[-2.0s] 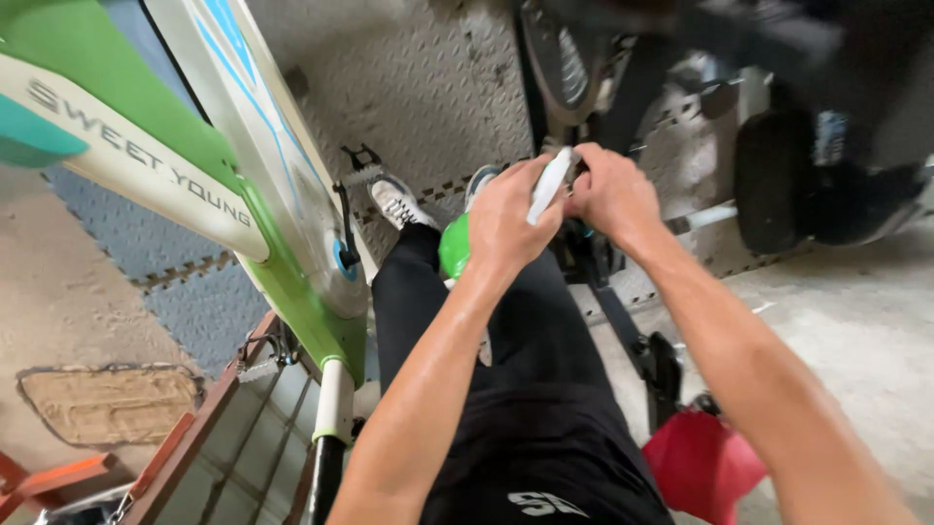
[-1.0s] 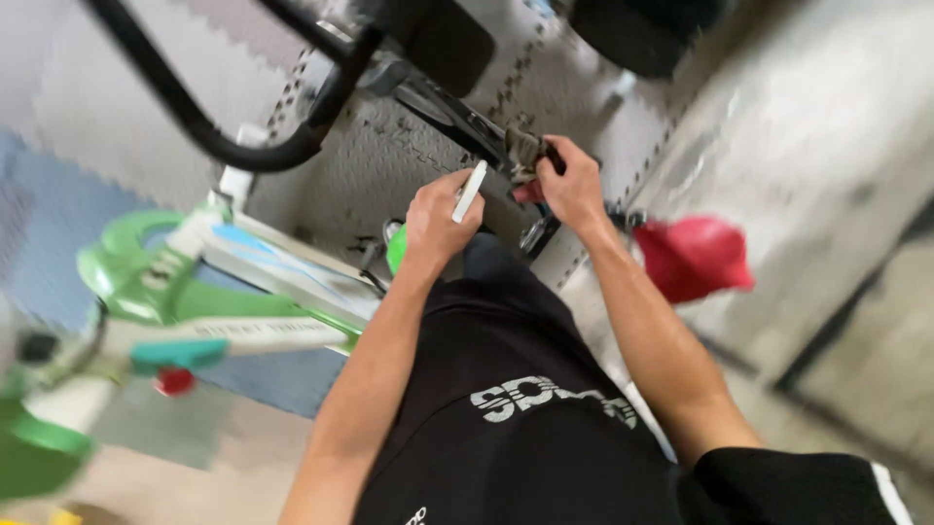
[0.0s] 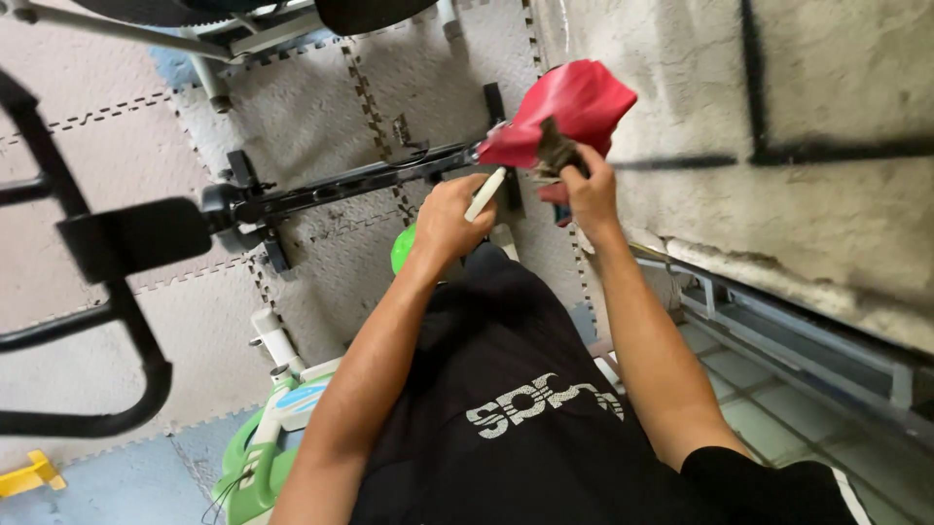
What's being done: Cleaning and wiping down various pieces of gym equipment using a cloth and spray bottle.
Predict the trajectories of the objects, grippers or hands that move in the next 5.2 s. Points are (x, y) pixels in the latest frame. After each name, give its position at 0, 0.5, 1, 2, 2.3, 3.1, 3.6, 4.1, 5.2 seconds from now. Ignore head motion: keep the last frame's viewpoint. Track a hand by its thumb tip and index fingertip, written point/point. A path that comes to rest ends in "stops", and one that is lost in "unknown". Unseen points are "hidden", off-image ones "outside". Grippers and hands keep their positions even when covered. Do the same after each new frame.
green spray bottle with white trigger head: (450, 222) (517, 167) (509, 163) (483, 192) (483, 194) (482, 189) (464, 202) (452, 206) (490, 190)
dirty gray and red cloth: (555, 163) (632, 115) (555, 103) (550, 85) (538, 85) (542, 118) (475, 148) (491, 134) (571, 107)
left hand: (489, 205)/(493, 182) (564, 144)/(554, 143) (545, 140)/(545, 123) (522, 169)/(520, 133) (521, 166)/(520, 135) (522, 166)/(521, 132) (475, 175)/(468, 153) (461, 176)/(453, 157) (527, 184)/(527, 136)
right hand: (565, 166)/(554, 148) (642, 118)/(634, 112) (548, 133)/(548, 96) (552, 91)/(556, 62) (545, 101)/(544, 76) (550, 149)/(547, 111) (488, 162)/(466, 138) (498, 160)/(484, 129) (573, 118)/(584, 81)

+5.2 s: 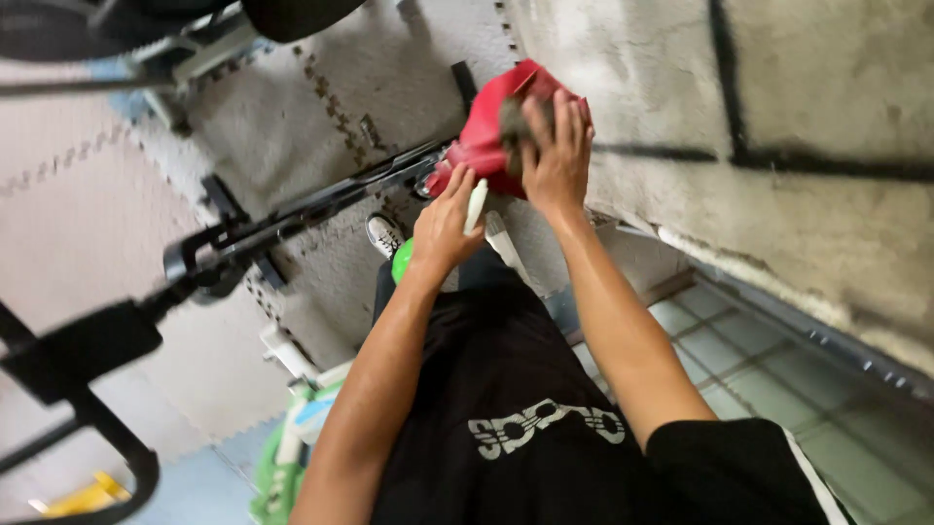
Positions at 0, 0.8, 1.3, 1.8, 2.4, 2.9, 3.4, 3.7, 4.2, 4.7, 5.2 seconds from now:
green spray bottle with white trigger head: (442, 233) (425, 219) (439, 224) (468, 257) (455, 235) (418, 236) (411, 246) (413, 245) (416, 246) stops
dirty gray and red cloth: (520, 128) (542, 162) (524, 198) (448, 205) (466, 209) (475, 215) (479, 220) (473, 221) (462, 219) (450, 210) (453, 218)
left hand: (481, 220)/(474, 169) (459, 223)/(473, 177) (459, 229)/(479, 173) (474, 248)/(486, 219) (461, 234)/(468, 208) (432, 229)/(428, 224) (429, 237)/(423, 237) (428, 238)/(423, 237) (426, 237)/(428, 232) (430, 235)/(432, 227) (430, 233)/(434, 218)
right hand: (525, 139)/(530, 98) (545, 168)/(571, 152) (519, 205)/(555, 201) (483, 175)/(463, 173) (489, 196)/(487, 188) (477, 221)/(478, 213) (483, 225)/(487, 220) (476, 228)/(479, 222) (468, 221)/(468, 225) (453, 215)/(455, 210) (445, 225)/(450, 224)

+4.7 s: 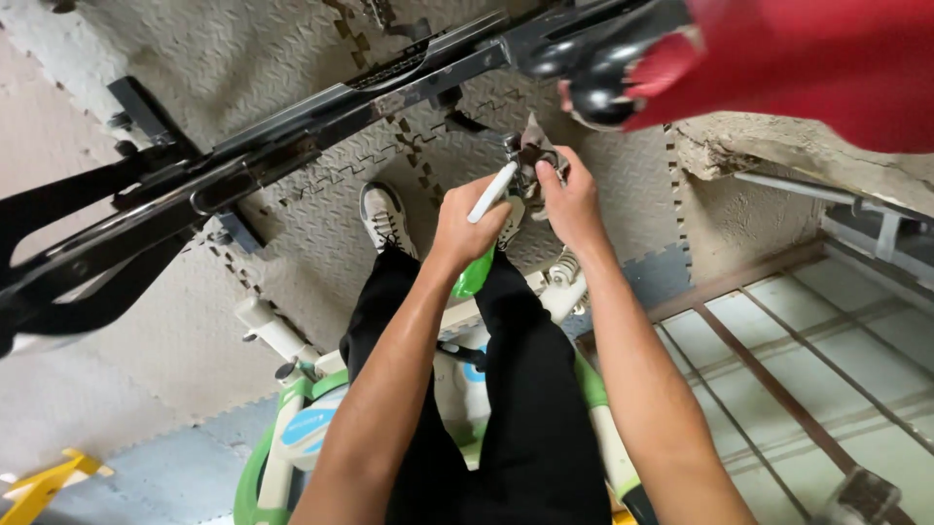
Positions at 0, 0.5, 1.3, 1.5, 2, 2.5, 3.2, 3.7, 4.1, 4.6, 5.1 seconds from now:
green spray bottle with white trigger head: (482, 230) (481, 222) (481, 236) (485, 232) (491, 220) (473, 227) (486, 223) (469, 222) (409, 199) (402, 190) (392, 185)
dirty gray and red cloth: (537, 152) (541, 167) (526, 193) (521, 169) (560, 155) (544, 144) (539, 183) (463, 116) (478, 122) (508, 134) (455, 123)
left hand: (504, 205)/(506, 186) (499, 198)/(506, 168) (496, 225)/(509, 169) (494, 220)/(513, 172) (500, 228)/(514, 160) (486, 234)/(490, 173) (500, 212)/(504, 150) (481, 206)/(488, 175) (422, 196)/(416, 178) (415, 182)/(409, 161) (404, 180)/(399, 146)
right hand: (544, 162)/(545, 151) (524, 180)/(533, 177) (531, 223)/(529, 191) (530, 191)/(521, 159) (574, 163)/(570, 140) (517, 163)/(518, 151) (532, 207)/(546, 172) (485, 137)/(469, 101) (453, 128)/(460, 124) (474, 137)/(483, 126) (464, 138)/(455, 124)

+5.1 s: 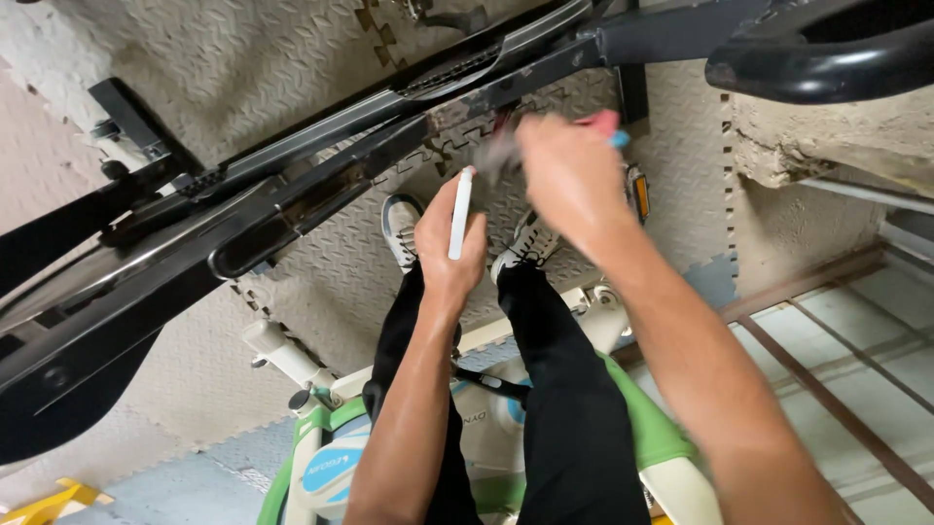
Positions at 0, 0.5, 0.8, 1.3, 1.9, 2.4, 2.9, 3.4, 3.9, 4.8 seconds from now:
green spray bottle with white trigger head: (458, 222) (417, 232) (418, 230) (406, 233) (484, 209) (534, 216) (567, 183) (576, 201) (585, 223) (544, 245)
dirty gray and red cloth: (533, 140) (447, 115) (544, 67) (552, 61) (540, 105) (588, 129) (645, 157) (713, 190) (631, 187) (608, 211)
left hand: (474, 215)/(468, 172) (428, 218)/(425, 176) (430, 222)/(421, 170) (423, 224)/(418, 170) (499, 208)/(505, 140) (569, 201)/(575, 159) (592, 178)/(588, 159) (580, 212)/(592, 153) (608, 217)/(624, 175) (597, 208)/(597, 197)
right hand: (544, 159)/(531, 141) (436, 154)/(442, 116) (552, 116)/(555, 45) (520, 91)/(535, 59) (547, 81)/(522, 100) (590, 129)/(588, 109) (647, 76)/(661, 59) (704, 218)/(741, 174) (595, 218)/(673, 155) (589, 204)/(638, 152)

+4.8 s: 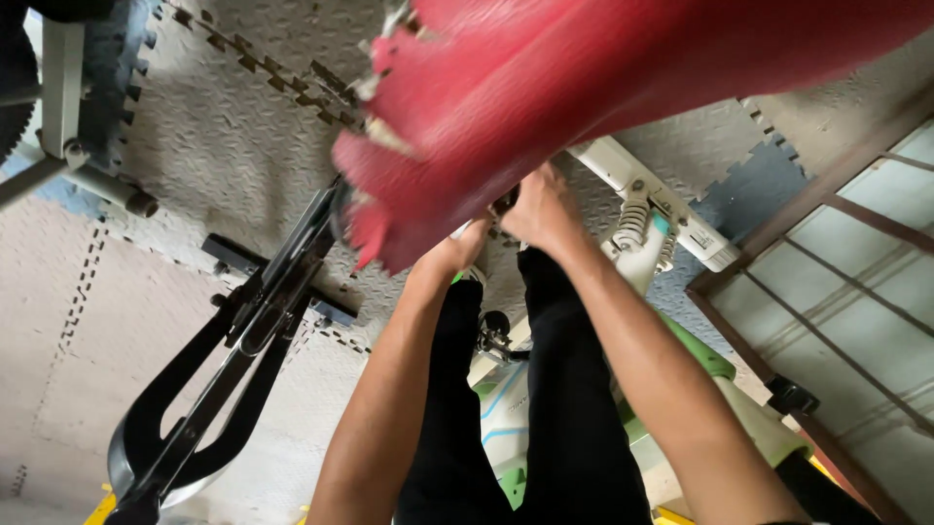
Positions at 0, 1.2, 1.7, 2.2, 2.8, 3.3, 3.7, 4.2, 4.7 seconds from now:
green spray bottle with white trigger head: (460, 251) (440, 243) (437, 244) (434, 244) (452, 214) (469, 184) (475, 167) (577, 122) (578, 96)
dirty gray and red cloth: (505, 201) hidden hidden hidden hidden (554, 168) (617, 126) (635, 103) (568, 48)
left hand: (488, 206)/(490, 196) (479, 217)/(467, 156) (494, 203)/(497, 174) (460, 205)/(465, 181) (487, 202)/(485, 188) (540, 170)/(527, 162) (575, 138)/(584, 104) (611, 114)/(614, 78) (585, 99)/(582, 72)
right hand: (484, 205)/(511, 144) (504, 196)/(503, 163) (512, 193)/(517, 160) (500, 182)/(511, 146) (485, 170)/(501, 135) (541, 156)/(539, 157) (603, 121)/(598, 131) (627, 115)/(626, 109) (586, 67)/(580, 33)

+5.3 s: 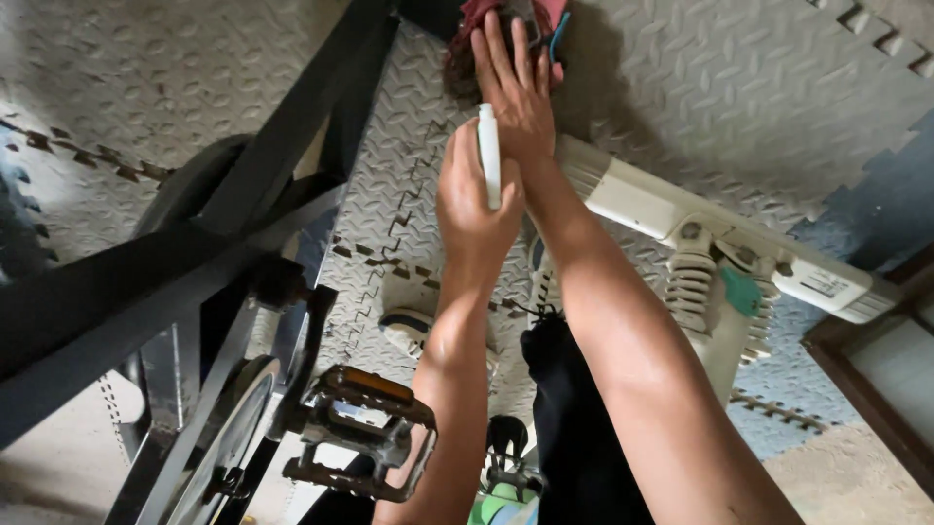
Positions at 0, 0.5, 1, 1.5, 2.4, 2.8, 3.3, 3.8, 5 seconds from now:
green spray bottle with white trigger head: (489, 163) (473, 155) (448, 152) (397, 190) (411, 223) (410, 263) (382, 276) (389, 396) outside
dirty gray and red cloth: (504, 44) (471, 12) outside (368, 129) (396, 57) (350, 21) (286, 110) (300, 231) (166, 471)
left hand: (507, 165)/(488, 118) (493, 154)/(466, 103) (468, 150)/(435, 98) (413, 189)/(380, 155) (426, 213)/(393, 182) (407, 235)/(379, 206) (393, 251)/(354, 215) (396, 378)/(369, 347) (257, 521)/(185, 510)
right hand: (482, 97)/(482, 31) (503, 58)/(491, 4) (447, 37)/outside (372, 166)/(346, 142) (408, 94)/(388, 63) (331, 79)/(320, 28) (314, 169)/(280, 119) (314, 277)/(306, 260) (230, 522)/(184, 489)

